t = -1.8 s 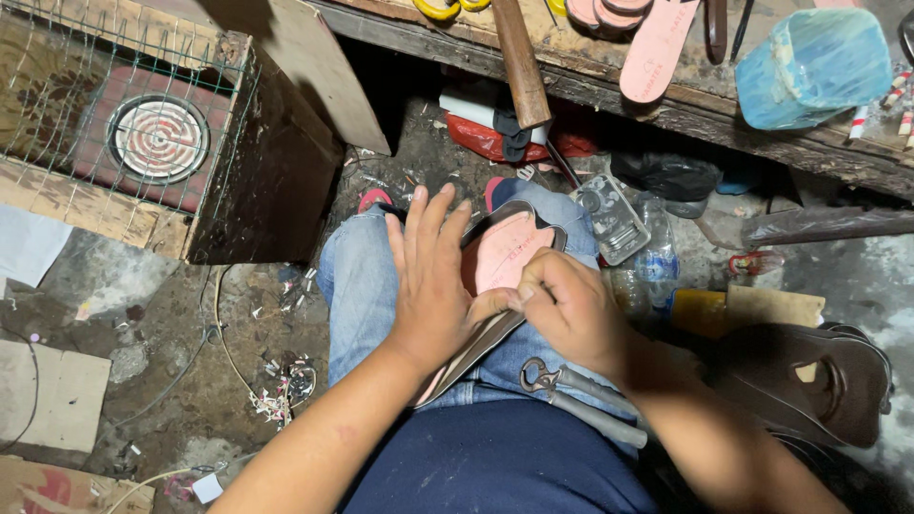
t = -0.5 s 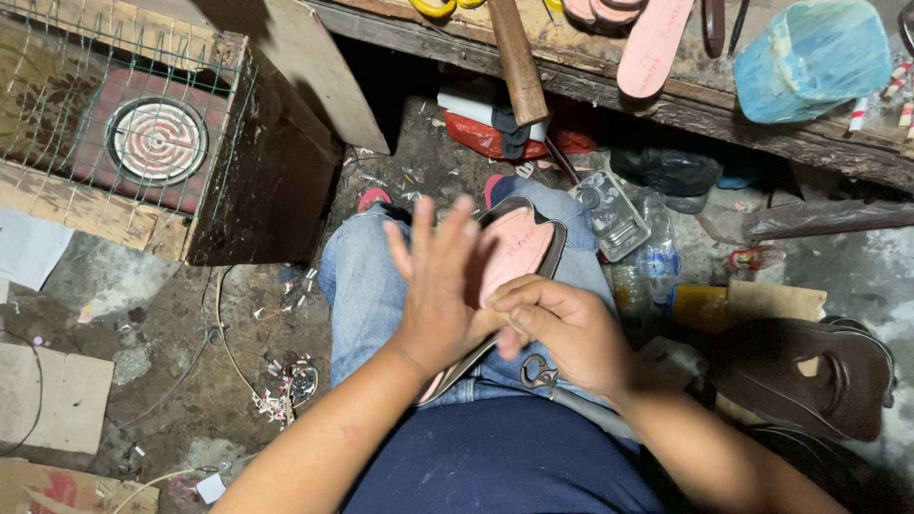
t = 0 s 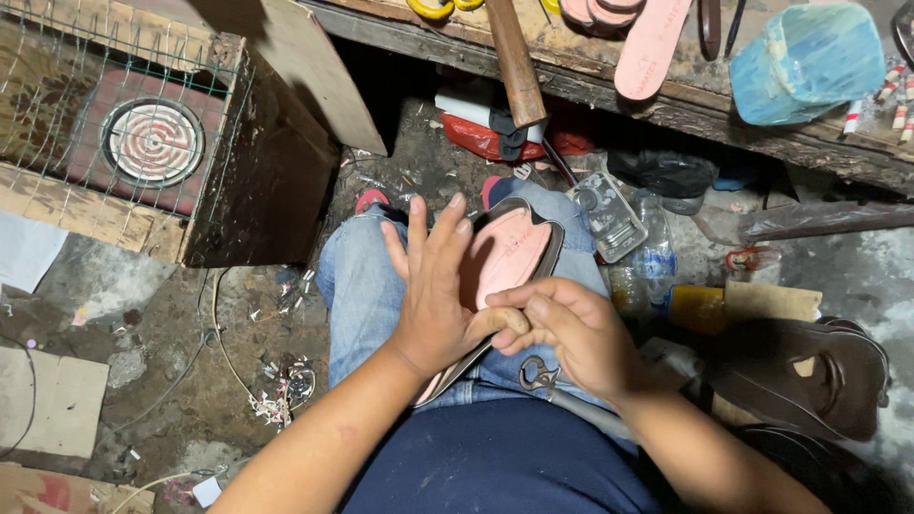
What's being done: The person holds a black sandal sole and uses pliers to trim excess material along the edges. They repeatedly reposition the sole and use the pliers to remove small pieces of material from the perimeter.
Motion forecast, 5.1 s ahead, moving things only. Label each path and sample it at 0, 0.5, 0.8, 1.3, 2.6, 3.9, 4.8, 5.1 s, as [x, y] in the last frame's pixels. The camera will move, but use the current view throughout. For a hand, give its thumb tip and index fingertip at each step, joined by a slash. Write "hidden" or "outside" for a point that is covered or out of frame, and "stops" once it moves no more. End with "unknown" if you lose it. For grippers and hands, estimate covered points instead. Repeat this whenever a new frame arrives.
black shoe upper on a wooden last with pink insole: [486, 290] [484, 291] [487, 291] [486, 292] [485, 293] [484, 293] [464, 277] [475, 276]
left hand: [523, 318]/[463, 224] [524, 311]/[470, 229] [528, 313]/[477, 236] [524, 307]/[475, 243] [524, 310]/[488, 252] [523, 303]/[504, 266] [504, 293]/[479, 244] [471, 269]/[462, 206]
right hand: [537, 306]/[512, 305] [536, 319]/[533, 313] [536, 312]/[545, 308] [556, 309]/[553, 290] [541, 315]/[549, 293] [664, 220]/[662, 216] [543, 306]/[540, 269] [543, 255]/[528, 228]

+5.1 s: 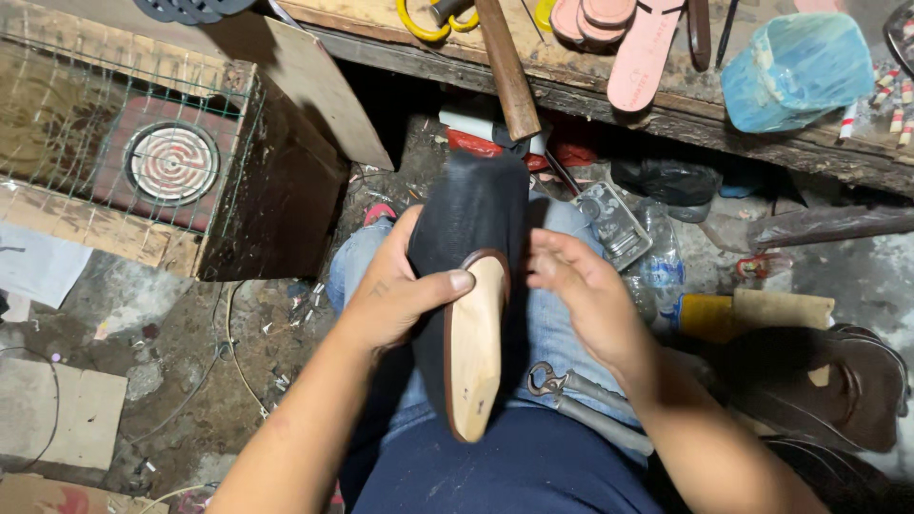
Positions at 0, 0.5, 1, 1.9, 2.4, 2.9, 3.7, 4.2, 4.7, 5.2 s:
black shoe upper on a wooden last with pink insole: [473, 286] [480, 298] [477, 314] [496, 323] [467, 270] [468, 299] [465, 297] [474, 271] [472, 270] [466, 276]
metal pincer pliers with grey handles: [583, 401] [583, 401] [583, 401] [583, 401] [579, 396] [580, 318] [551, 296] [534, 269] [531, 278] [546, 288]
left hand: [468, 278]/[460, 218] [424, 252]/[451, 240] [416, 272]/[431, 269] [461, 278]/[523, 268] [531, 295]/[499, 221] [518, 309]/[506, 272] [510, 294]/[502, 254] [506, 269]/[499, 220] [506, 250]/[506, 224] [511, 269]/[504, 225]
right hand: [542, 264]/[527, 238] [542, 253]/[537, 242] [544, 257]/[528, 254] [550, 267]/[530, 234] [555, 420]/[568, 372] [568, 340]/[570, 307] [539, 310]/[559, 285] [525, 281]/[549, 265] [534, 308]/[551, 294] [536, 308]/[553, 275]

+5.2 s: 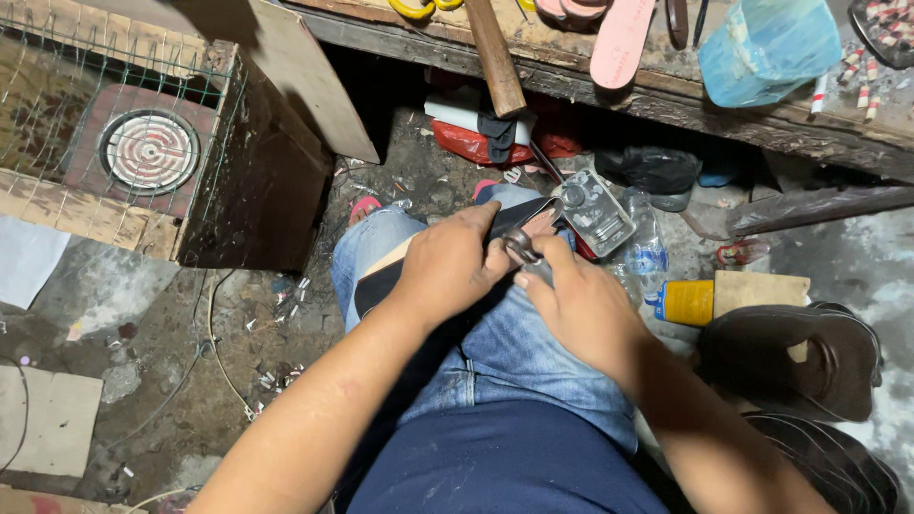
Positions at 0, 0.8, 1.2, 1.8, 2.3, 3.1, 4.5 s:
black shoe upper on a wooden last with pink insole: [454, 254] [456, 207] [452, 252] [484, 246] [507, 270] [430, 236] [433, 236]
metal pincer pliers with grey handles: [534, 263] [565, 219] [515, 224] [538, 339] [557, 371] [413, 292] [407, 295]
left hand: [500, 245]/[492, 203] [459, 235]/[428, 178] [418, 282]/[412, 230] [453, 312]/[451, 261] [470, 343]/[491, 292] [387, 286]/[382, 250] [383, 295]/[385, 254]
right hand: [525, 283]/[540, 251] [511, 241]/[546, 191] [492, 244]/[500, 208] [534, 361]/[509, 299] [545, 377]/[525, 355] [416, 303]/[435, 281] [430, 314]/[431, 277]

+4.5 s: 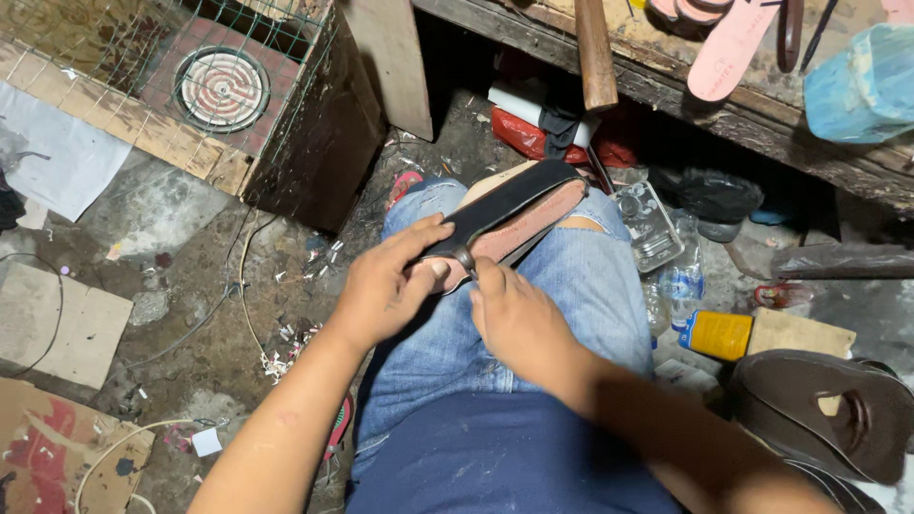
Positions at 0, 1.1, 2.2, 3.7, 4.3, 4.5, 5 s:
black shoe upper on a wooden last with pink insole: [497, 220] [507, 223] [387, 184] [413, 230] [393, 237] [395, 238] [400, 211]
metal pincer pliers with grey handles: [471, 271] [496, 292] [559, 253] [453, 251] [437, 288] [458, 313] [445, 249]
left hand: [437, 269]/[445, 229] [447, 267]/[446, 215] [369, 190]/[341, 138] [416, 245]/[411, 186] [371, 250]/[372, 199] [381, 264]/[389, 220] [395, 209]/[371, 156]
right hand: [474, 297]/[482, 261] [497, 322]/[498, 280] [539, 261]/[525, 231] [430, 263]/[452, 223] [456, 309]/[419, 287] [483, 300]/[433, 291] [424, 261]/[430, 224]

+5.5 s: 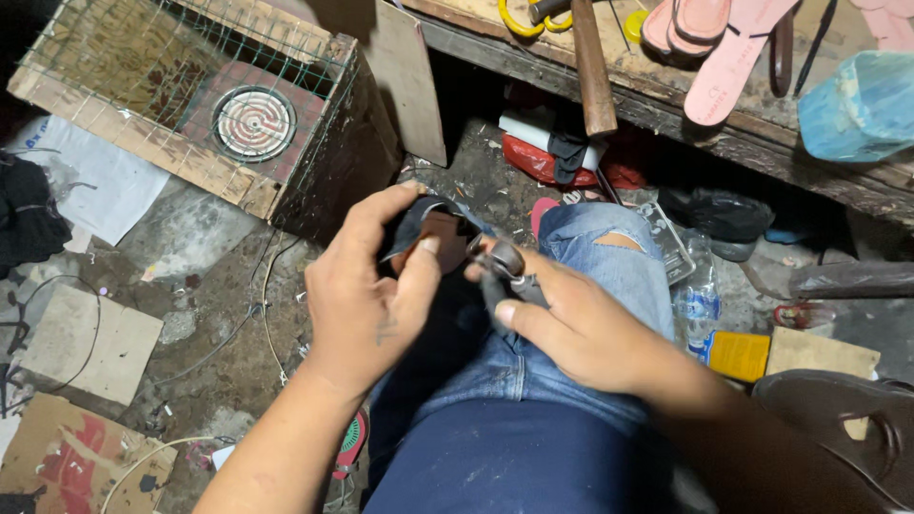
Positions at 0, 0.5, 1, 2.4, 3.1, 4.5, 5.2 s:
black shoe upper on a wooden last with pink insole: [431, 240] [484, 231] [466, 217] [476, 220] [460, 211] [455, 196] [446, 137]
metal pincer pliers with grey handles: [508, 286] [543, 248] [529, 228] [530, 248] [495, 241] [540, 166] [557, 120]
left hand: [427, 236]/[407, 187] [511, 255]/[491, 189] [484, 230]/[476, 161] [478, 224]/[472, 185] [460, 206]/[455, 170] [474, 220]/[434, 153] [472, 125]/[439, 88]
right hand: [506, 312]/[483, 253] [583, 280]/[569, 198] [517, 238]/[528, 202] [530, 282]/[522, 221] [478, 240]/[497, 217] [495, 185]/[500, 162] [497, 121]/[519, 98]

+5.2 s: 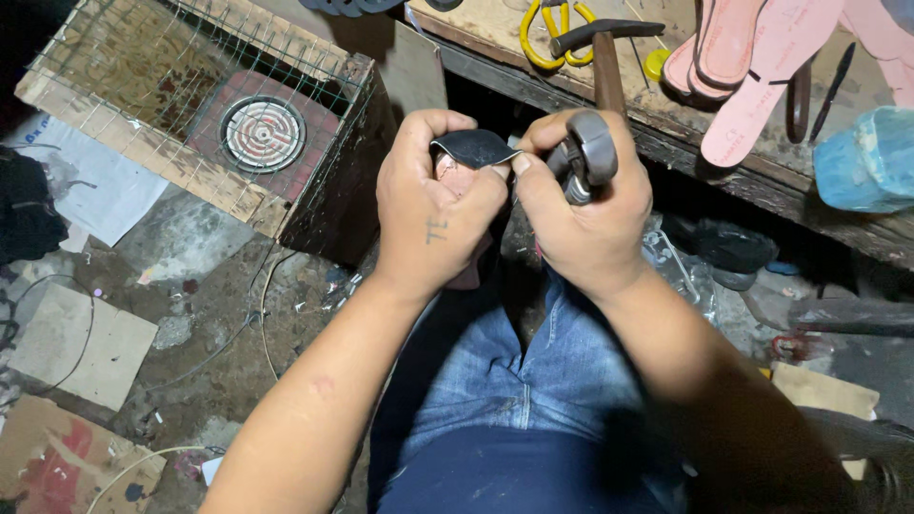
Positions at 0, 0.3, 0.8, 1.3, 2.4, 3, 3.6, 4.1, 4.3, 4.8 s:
black shoe upper on a wooden last with pink insole: [468, 178] [480, 179] [516, 198] [561, 241] [557, 288] [561, 284] [546, 309] [554, 304] stops
metal pincer pliers with grey handles: [583, 168] [570, 168] [627, 169] [643, 217] [671, 325] [645, 297] [642, 318] [639, 312] [631, 299] [632, 302]
left hand: [496, 167]/[464, 129] [500, 182]/[470, 133] [517, 221]/[494, 161] [566, 259]/[580, 201] [598, 309]/[621, 264] [604, 301]/[606, 250] [596, 322]/[615, 273] [602, 314]/[609, 272] [604, 297]/[602, 252] [591, 307]/[607, 260]
right hand: [521, 166]/[545, 146] [529, 181]/[545, 135] [575, 166]/[593, 138] [616, 217]/[636, 186] [650, 337]/[672, 314] [616, 297]/[627, 282] [640, 338]/[645, 294] [625, 323]/[654, 292] [600, 291]/[637, 280] [620, 325]/[637, 295]

